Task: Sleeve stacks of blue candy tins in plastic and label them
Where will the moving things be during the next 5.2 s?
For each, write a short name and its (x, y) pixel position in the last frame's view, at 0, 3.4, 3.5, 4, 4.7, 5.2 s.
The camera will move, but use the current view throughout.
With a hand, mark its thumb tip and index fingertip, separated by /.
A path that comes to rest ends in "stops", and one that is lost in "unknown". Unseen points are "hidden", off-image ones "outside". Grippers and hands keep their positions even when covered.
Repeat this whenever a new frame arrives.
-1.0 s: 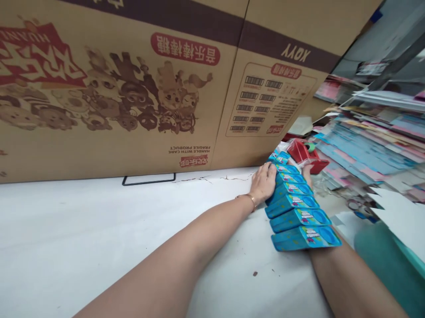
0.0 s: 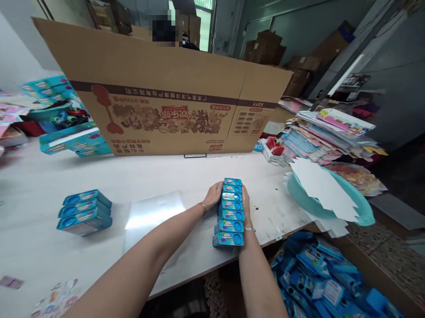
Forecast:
row of blue candy tins: (230, 212) (209, 204) (208, 202) hidden hidden hidden
right hand: (242, 186)/(236, 183) (204, 235)/(220, 219) (203, 233)/(223, 220) unknown

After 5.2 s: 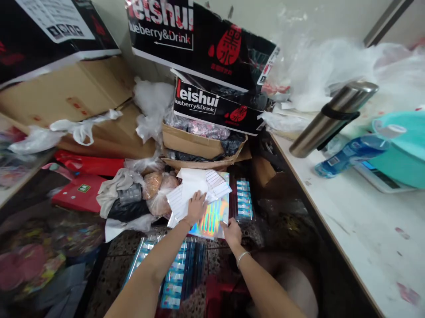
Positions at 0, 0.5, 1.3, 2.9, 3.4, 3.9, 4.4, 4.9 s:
holographic sticker sheet: (211, 215) (209, 208) outside hidden hidden hidden hidden hidden
stack of white backing sheets: (196, 191) (194, 186) outside stops
left hand: (206, 201)/(205, 193) (197, 192)/(197, 185) (329, 315)/(319, 302) unknown
right hand: (222, 222)/(225, 226) (236, 216)/(233, 217) unknown

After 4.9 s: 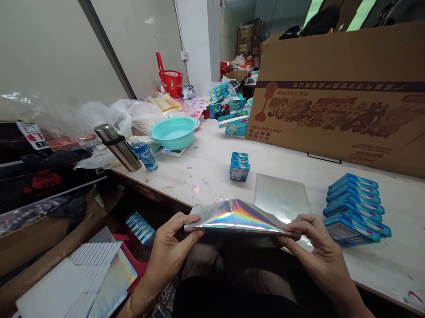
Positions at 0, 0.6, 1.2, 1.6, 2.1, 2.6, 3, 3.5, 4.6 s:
holographic sticker sheet: (239, 223) (252, 266) (253, 259) (251, 258) (258, 257) (262, 253) (262, 252) (255, 225) (233, 196)
holographic sticker strip: hidden hidden hidden hidden hidden hidden hidden (252, 189) (235, 166)
left hand: (203, 230)/(201, 220) (225, 227)/(226, 233) (238, 212)/(230, 225) (238, 209)/(233, 222) (243, 208)/(238, 222) (246, 207)/(240, 220) (245, 204)/(239, 217) (233, 206)/(230, 200) (229, 163)/(229, 171)
right hand: (283, 237)/(285, 232) (283, 226)/(286, 219) (248, 217)/(242, 209) (249, 219)/(242, 213) (254, 218)/(245, 212) (252, 213)/(247, 205) (254, 212)/(246, 210) (262, 189)/(261, 196) (237, 159)/(242, 165)

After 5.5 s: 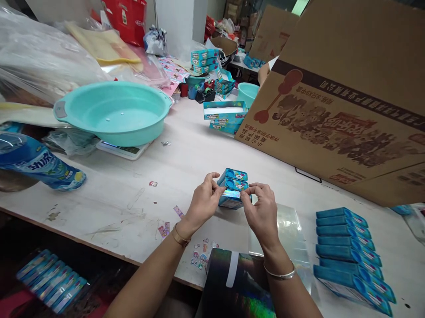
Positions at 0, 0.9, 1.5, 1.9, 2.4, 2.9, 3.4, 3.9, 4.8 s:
holographic sticker sheet: (240, 286) outside outside outside (232, 293) (213, 264) (217, 266) (224, 277) outside
holographic sticker strip: hidden hidden hidden hidden (236, 203) (224, 179) (230, 182) (232, 182) (239, 194)
left hand: (222, 187)/(220, 177) (228, 264)/(229, 255) (233, 260)/(217, 280) (235, 255)/(223, 280) (210, 211)/(204, 191) (217, 201)/(211, 175) (220, 199)/(224, 181) (219, 199)/(222, 181) (225, 243)/(212, 260)
right hand: (245, 192)/(243, 196) (236, 270)/(229, 254) (241, 277)/(228, 264) (240, 272)/(229, 268) (243, 197)/(245, 199) (234, 175)/(236, 179) (238, 182)/(239, 180) (241, 183)/(239, 176) (231, 251)/(222, 237)

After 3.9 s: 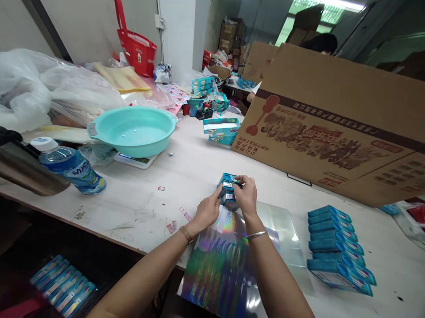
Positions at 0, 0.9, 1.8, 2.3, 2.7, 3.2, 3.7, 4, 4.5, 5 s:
holographic sticker sheet: (224, 263) (244, 302) (241, 289) (220, 262) (217, 247) (219, 247) (216, 249) (214, 248) (218, 246) outside
holographic sticker strip: hidden hidden (221, 242) (225, 186) (217, 171) (226, 176) (227, 176) (228, 177) hidden hidden
left hand: (218, 199)/(220, 185) (223, 226)/(213, 244) (218, 217)/(213, 229) (205, 197)/(208, 199) (212, 191)/(203, 173) (217, 191)/(218, 175) (217, 190)/(221, 177) (216, 190)/(221, 177) (207, 195)/(205, 187) (267, 241)/(257, 224)
right hand: (236, 185)/(235, 180) (229, 236)/(221, 225) (230, 240)/(222, 242) (230, 186)/(231, 189) (224, 168)/(227, 171) (230, 173)/(231, 175) (233, 178)/(232, 179) (236, 178)/(234, 177) (234, 176)/(234, 171) (326, 312)/(314, 288)

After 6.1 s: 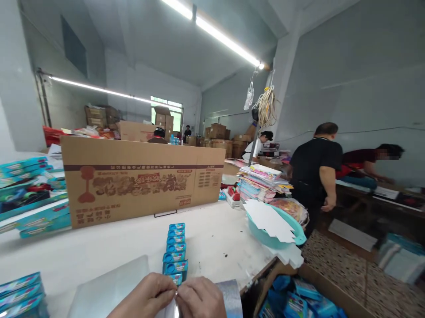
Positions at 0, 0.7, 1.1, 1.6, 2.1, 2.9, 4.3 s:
holographic sticker sheet: (212, 305) outside outside outside outside outside outside
holographic sticker strip: hidden hidden outside (143, 280) (159, 279) (168, 280) (167, 284)
left hand: (178, 291)/(175, 310) outside outside outside/(119, 293) outside/(157, 286) outside/(163, 286) outside
right hand: (181, 293)/(177, 297) outside outside (160, 267)/(164, 278) (170, 272)/(173, 280) (180, 274)/(182, 276) outside

